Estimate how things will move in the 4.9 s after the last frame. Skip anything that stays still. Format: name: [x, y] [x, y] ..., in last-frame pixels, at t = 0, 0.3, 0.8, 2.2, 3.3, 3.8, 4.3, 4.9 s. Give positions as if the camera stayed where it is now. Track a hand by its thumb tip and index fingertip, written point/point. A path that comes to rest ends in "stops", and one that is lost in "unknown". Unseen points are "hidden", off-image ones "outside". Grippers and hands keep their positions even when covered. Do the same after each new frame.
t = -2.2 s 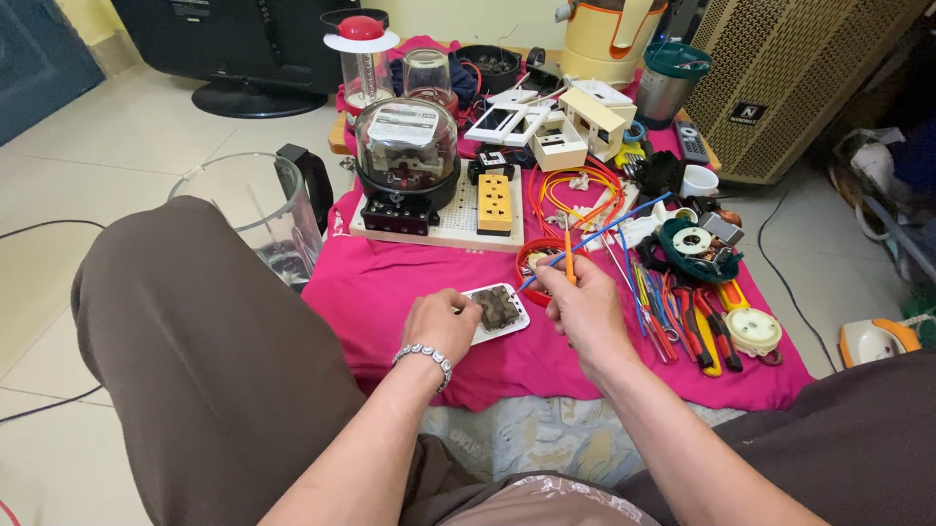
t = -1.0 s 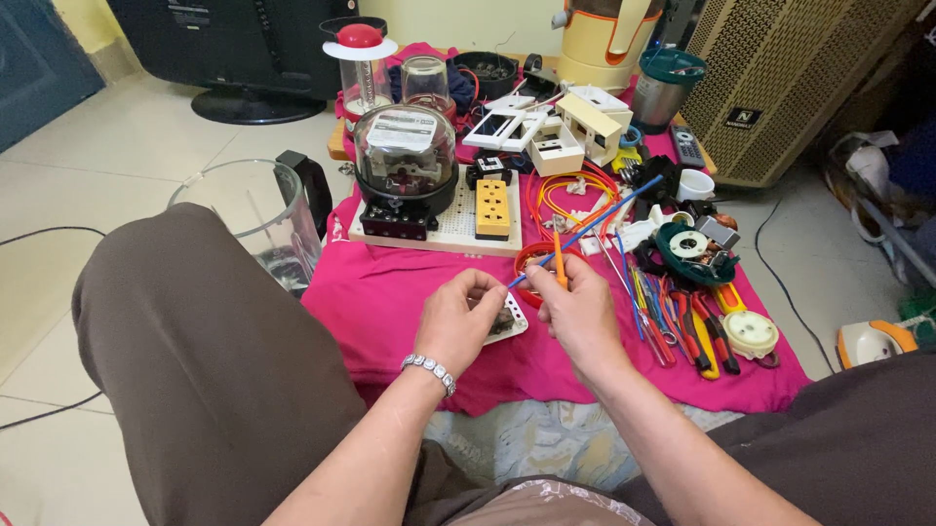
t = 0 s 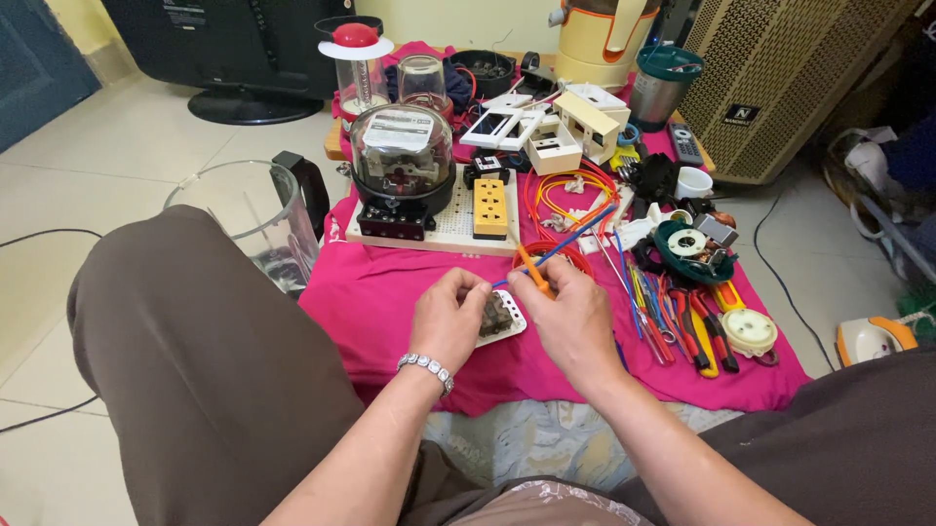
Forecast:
blue wire: [559, 247] [576, 226] [587, 245] [582, 244] [578, 226] [574, 226] [579, 228] [573, 244]
orange screwdriver: [532, 270] [553, 261] [564, 274] [589, 267] [566, 264] [559, 268] stops
left hand: [486, 288]/[486, 290] [494, 290]/[498, 291] [493, 288]/[500, 287] [502, 294]/[510, 288] [508, 300]/[515, 295] [506, 299]/[513, 294] [509, 297]/[514, 289] [442, 314]/[434, 294]
right hand: [517, 279]/[519, 279] [528, 269]/[528, 271] [530, 267]/[526, 267] [561, 249]/[554, 250] [529, 263]/[533, 268] [523, 272]/[529, 274] [529, 272]/[532, 272] [529, 279]/[531, 281]

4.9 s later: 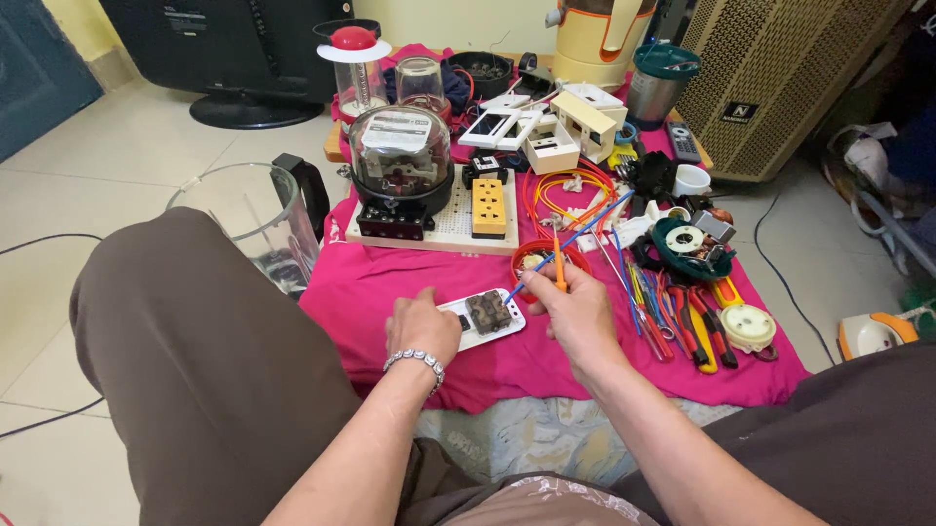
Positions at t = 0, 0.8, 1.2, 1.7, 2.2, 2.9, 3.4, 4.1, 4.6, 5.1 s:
blue wire: [570, 241] [575, 243] [589, 241] [599, 236] [606, 233] [600, 229] [580, 225] [564, 227] [557, 215] [530, 204]
orange screwdriver: [559, 269] [563, 271] [579, 266] [587, 262] [594, 262] [587, 260] [571, 260] [556, 267] [551, 260] [531, 259]
white socket plate: [480, 317] [478, 312] [469, 283] [492, 287] [505, 299] [517, 310] [519, 309] [516, 307] [522, 312] [512, 312]
left hand: [442, 314]/[434, 294] [478, 346]/[441, 305] [491, 316]/[435, 283] [509, 324]/[463, 277] [515, 330]/[480, 282] [523, 337]/[494, 285] [526, 336]/[499, 283] [532, 337]/[505, 281] [529, 310]/[520, 290] [503, 291]/[510, 294]
right hand: [528, 277]/[530, 279] [532, 280]/[535, 281] [546, 272]/[548, 274] [553, 264]/[555, 269] [558, 260]/[561, 265] [554, 265]/[557, 267] [539, 266]/[541, 269] [524, 274]/[527, 271] [530, 273]/[530, 271] [511, 270]/[514, 267]

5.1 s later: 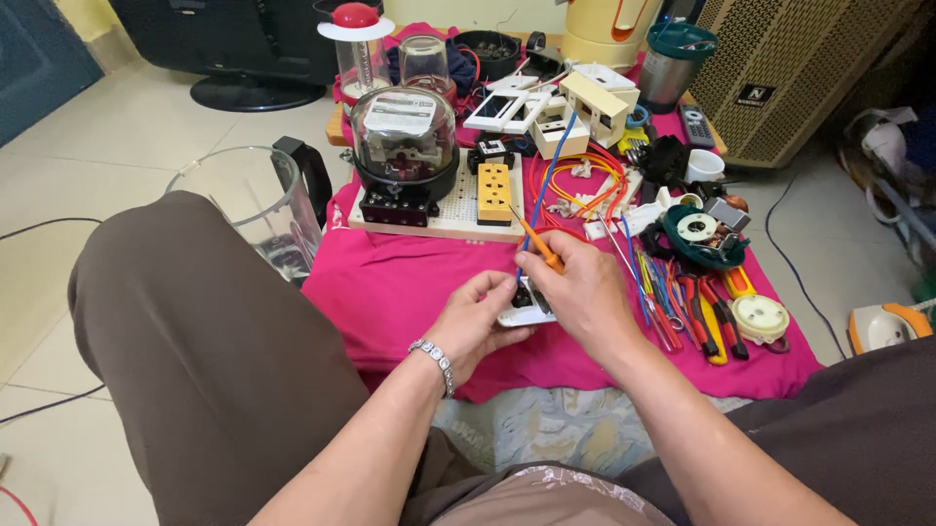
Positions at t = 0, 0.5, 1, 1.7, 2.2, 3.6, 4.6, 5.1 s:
blue wire: [543, 190] [541, 183] [528, 187] [518, 187] [523, 186] [459, 177] stops
orange screwdriver: [543, 248] [529, 246] [515, 250] [512, 248] [515, 248] [521, 297] [513, 302] [513, 301]
white socket plate: [524, 304] [513, 301] [508, 301] [511, 300] [512, 301] [492, 258] stops
left hand: [513, 280]/[520, 283] [505, 274]/[509, 282] [504, 279]/[506, 285] [506, 278]/[511, 273] [507, 279]/[511, 273] [463, 257]/[465, 252] stops
right hand: [522, 260]/[524, 256] [512, 258]/[516, 257] [507, 263]/[524, 262] [501, 257]/[517, 255] [506, 258]/[518, 257] [531, 316]/[517, 288] [522, 321]/[509, 297] [522, 319]/[509, 296]

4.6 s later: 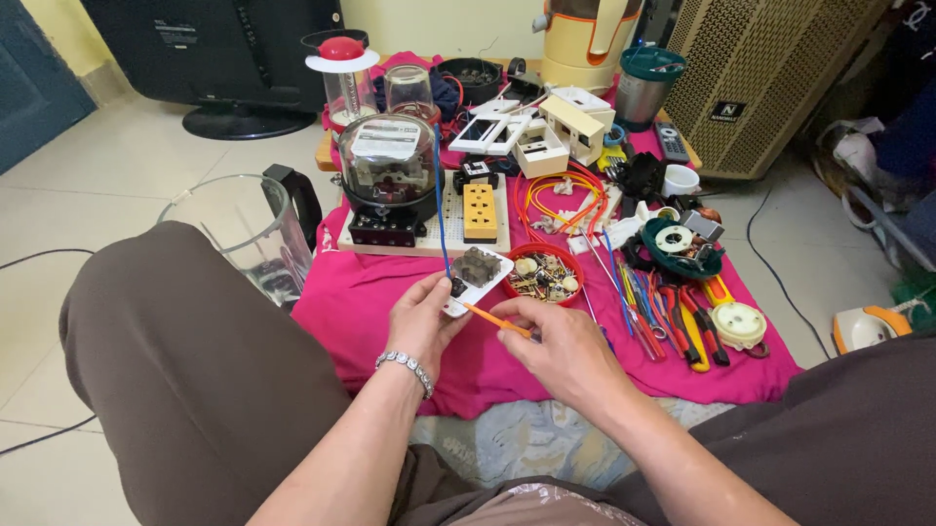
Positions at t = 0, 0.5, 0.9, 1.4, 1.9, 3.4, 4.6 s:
blue wire: [439, 205] [440, 204] [435, 203] [437, 203] [435, 201] [465, 198] [475, 204]
orange screwdriver: [494, 319] [494, 317] [506, 310] [500, 310] [502, 310] [505, 307] [522, 333]
left hand: [447, 281]/[449, 276] [448, 283]/[450, 276] [446, 283]/[449, 277] [451, 280]/[454, 274] [450, 281]/[454, 275] [471, 294]/[461, 273] [476, 298]/[468, 274]
right hand: [504, 337]/[491, 314] [503, 334]/[490, 313] [506, 320]/[497, 301] [506, 321]/[495, 304] [506, 323]/[496, 304] [514, 318]/[505, 308] [514, 317]/[503, 319]

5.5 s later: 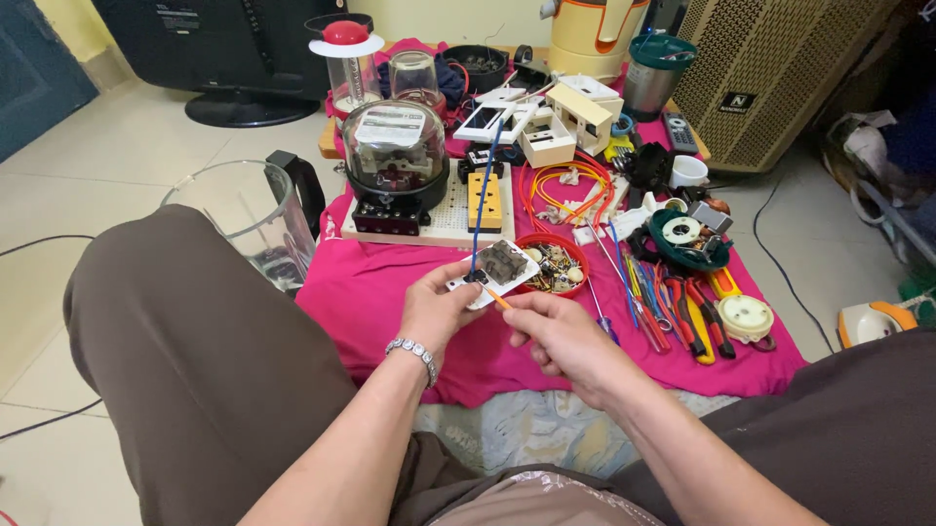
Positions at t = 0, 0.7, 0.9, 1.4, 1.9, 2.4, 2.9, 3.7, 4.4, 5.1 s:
blue wire: [483, 194] [486, 197] [487, 196] [486, 201] [489, 204] [486, 202] [487, 201] [493, 207] [501, 213] [493, 199]
orange screwdriver: [503, 304] [528, 329] [519, 317] [505, 304] [506, 306] [506, 304] [506, 304] [526, 331] [524, 331] [508, 313]

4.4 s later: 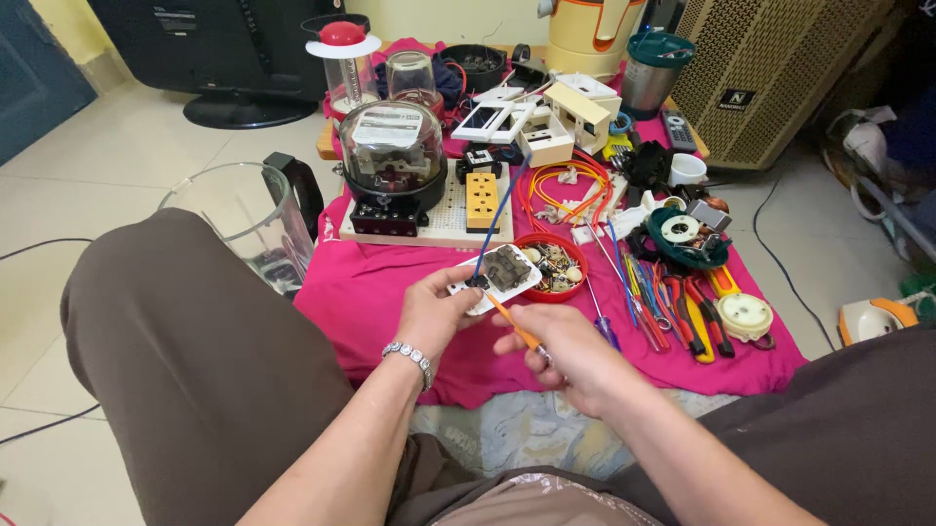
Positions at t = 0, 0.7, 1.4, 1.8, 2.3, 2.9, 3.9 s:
blue wire: [497, 213] [490, 200] [485, 200] [489, 199] [492, 233] [509, 217] [441, 187]
orange screwdriver: [521, 332] [504, 314] [519, 327] [505, 310] [503, 313] [518, 335] [509, 300]
white socket plate: [497, 278] [496, 277] [498, 279] [499, 278] [498, 283] [495, 285] [476, 264]
left hand: [482, 294]/[476, 269] [473, 277]/[471, 270] [474, 274]/[474, 269] [476, 275]/[474, 268] [476, 279]/[474, 272] [475, 284]/[473, 274] [464, 279]/[452, 262]
right hand: [512, 309]/[497, 321] [510, 310]/[498, 302] [515, 315]/[500, 301] [505, 326]/[498, 302] [503, 321]/[503, 307] [507, 317]/[496, 310] [506, 309]/[504, 291]

